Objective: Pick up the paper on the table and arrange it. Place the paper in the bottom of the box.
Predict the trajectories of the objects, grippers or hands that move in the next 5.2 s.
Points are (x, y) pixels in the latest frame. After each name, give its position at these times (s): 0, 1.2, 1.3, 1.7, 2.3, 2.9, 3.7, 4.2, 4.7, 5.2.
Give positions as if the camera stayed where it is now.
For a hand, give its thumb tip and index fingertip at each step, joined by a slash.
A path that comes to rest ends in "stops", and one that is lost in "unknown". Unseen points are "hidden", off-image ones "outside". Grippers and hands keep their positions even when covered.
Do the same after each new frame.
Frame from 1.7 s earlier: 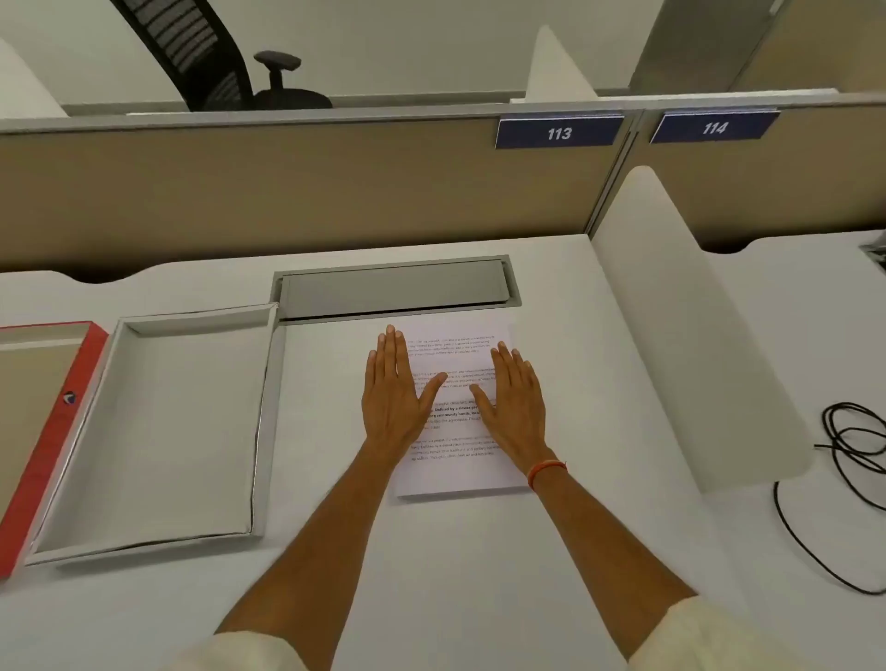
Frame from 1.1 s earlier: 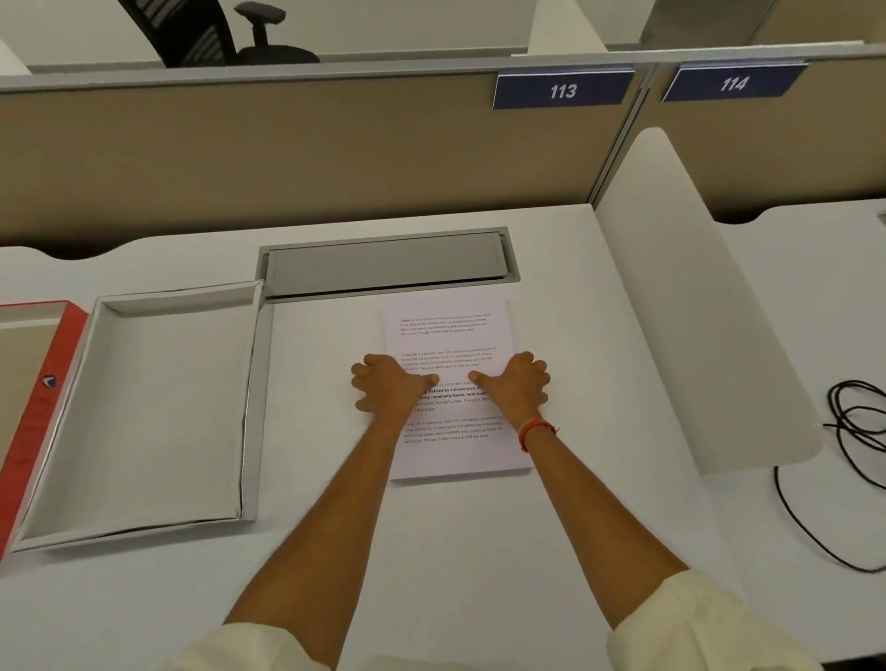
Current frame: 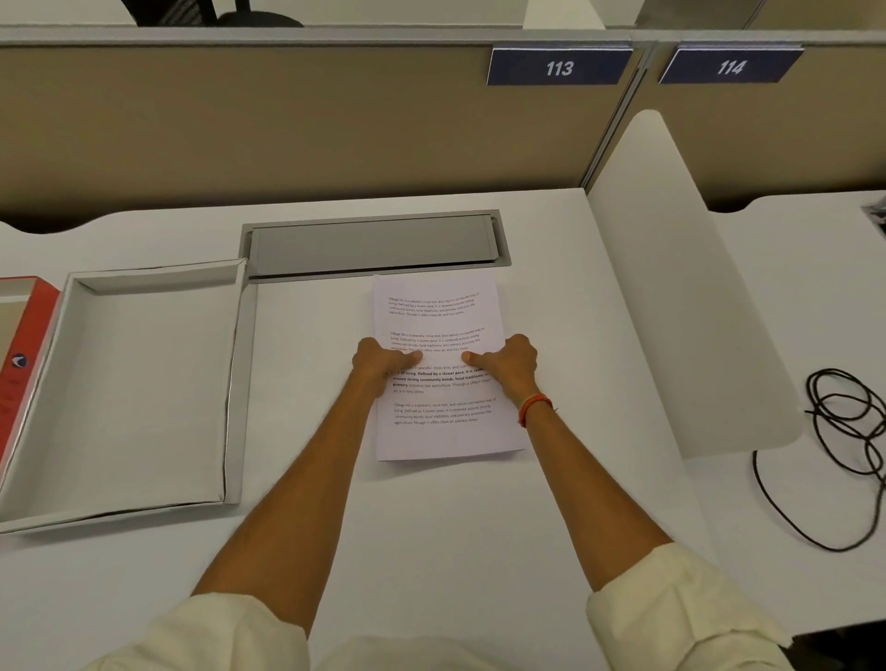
stack of printed paper: (443, 364) (457, 322) (458, 321) (455, 309) (415, 331) (238, 366) (87, 383) (107, 382) stops
left hand: (421, 352)/(395, 354) (413, 331)/(386, 299) (413, 333)/(386, 301) (409, 317)/(389, 295) (370, 316)/(344, 300) (194, 349)/(175, 332) (56, 368)/(46, 352) (82, 370)/(73, 355) stops
right hand: (463, 354)/(491, 354) (494, 324)/(520, 295) (495, 324)/(520, 296) (491, 310)/(517, 291) (455, 310)/(474, 302) (292, 337)/(323, 328) (152, 358)/(194, 347) (179, 365)/(194, 362) (183, 367)/(198, 363) (179, 368)/(183, 365)

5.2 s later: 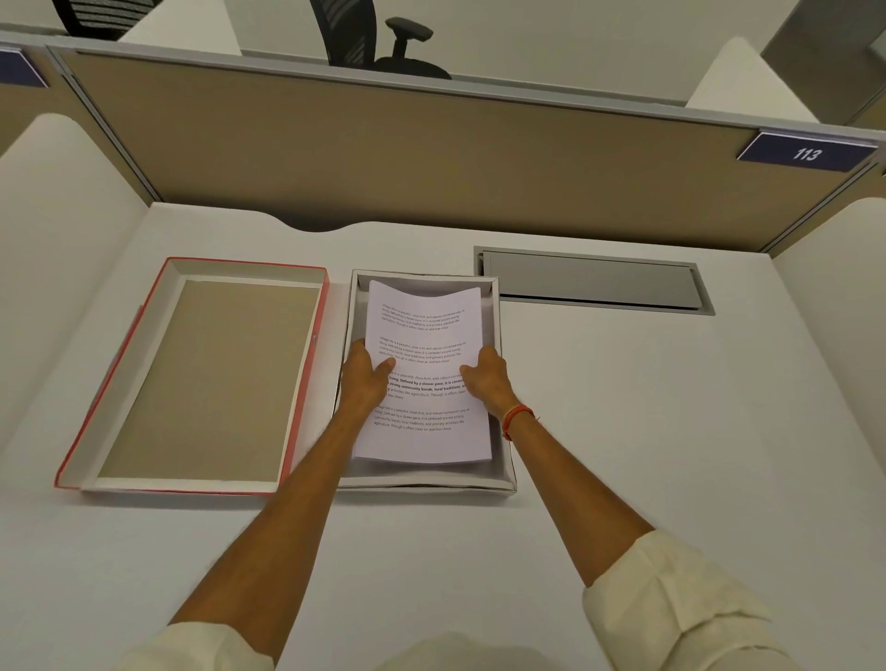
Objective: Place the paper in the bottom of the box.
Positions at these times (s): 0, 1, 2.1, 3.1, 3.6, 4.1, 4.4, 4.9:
left hand: (394, 360)/(376, 346) (383, 367)/(369, 348) (382, 368)/(356, 343) (435, 437)/(427, 421) (433, 457)/(429, 437) (430, 461)/(429, 441) (429, 459)/(430, 437) (249, 349)/(242, 333)
right hand: (464, 366)/(468, 364) (459, 379)/(474, 359) (469, 382)/(478, 369) (450, 302)/(435, 291) (443, 292)/(427, 298) (441, 293)/(425, 299) (444, 295)/(427, 299) (364, 335)/(357, 311)

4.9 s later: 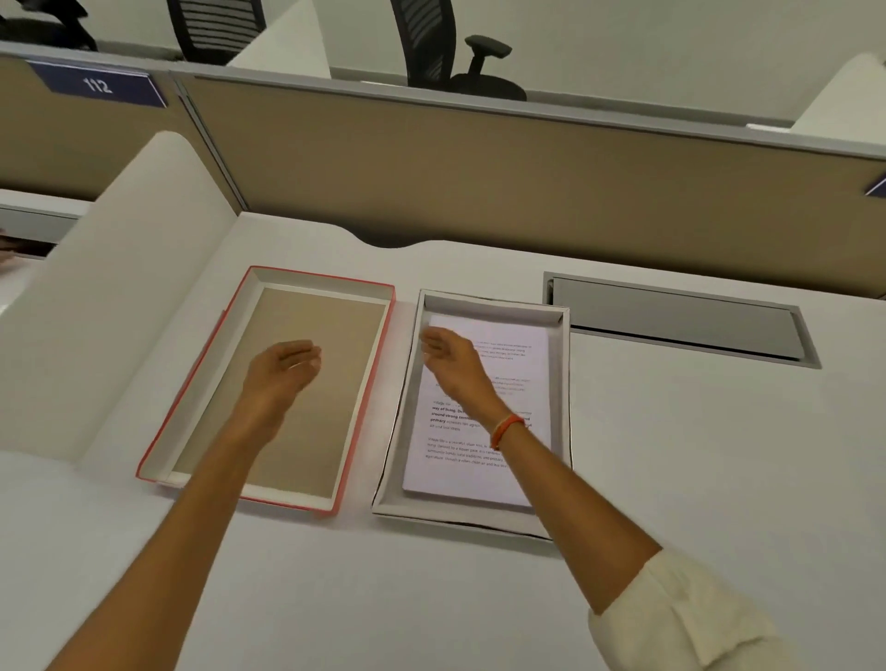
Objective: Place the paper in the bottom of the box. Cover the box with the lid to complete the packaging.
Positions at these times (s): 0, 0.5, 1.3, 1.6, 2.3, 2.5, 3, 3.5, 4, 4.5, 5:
red box lid: (281, 385) (284, 388) (274, 361) (280, 357) (343, 350) (373, 341) (478, 393) (489, 405) stops
left hand: (319, 367)/(313, 349) (206, 396)/(182, 372) (155, 359)/(158, 334) (190, 331)/(187, 335) (291, 291)/(286, 294) (316, 321)/(335, 336) (394, 355)/(399, 331) (421, 369)/(400, 331) (420, 371)/(401, 335) (442, 378)/(418, 332) (456, 392)/(430, 347)
right hand: (430, 361)/(424, 336) (338, 425)/(364, 394) (288, 362)/(316, 345) (225, 296)/(245, 333) (352, 294)/(352, 296) (419, 294)/(404, 299) (585, 369)/(589, 348) (585, 402)/(580, 382) (580, 406)/(581, 386) (553, 406)/(583, 375) (521, 411)/(561, 374)

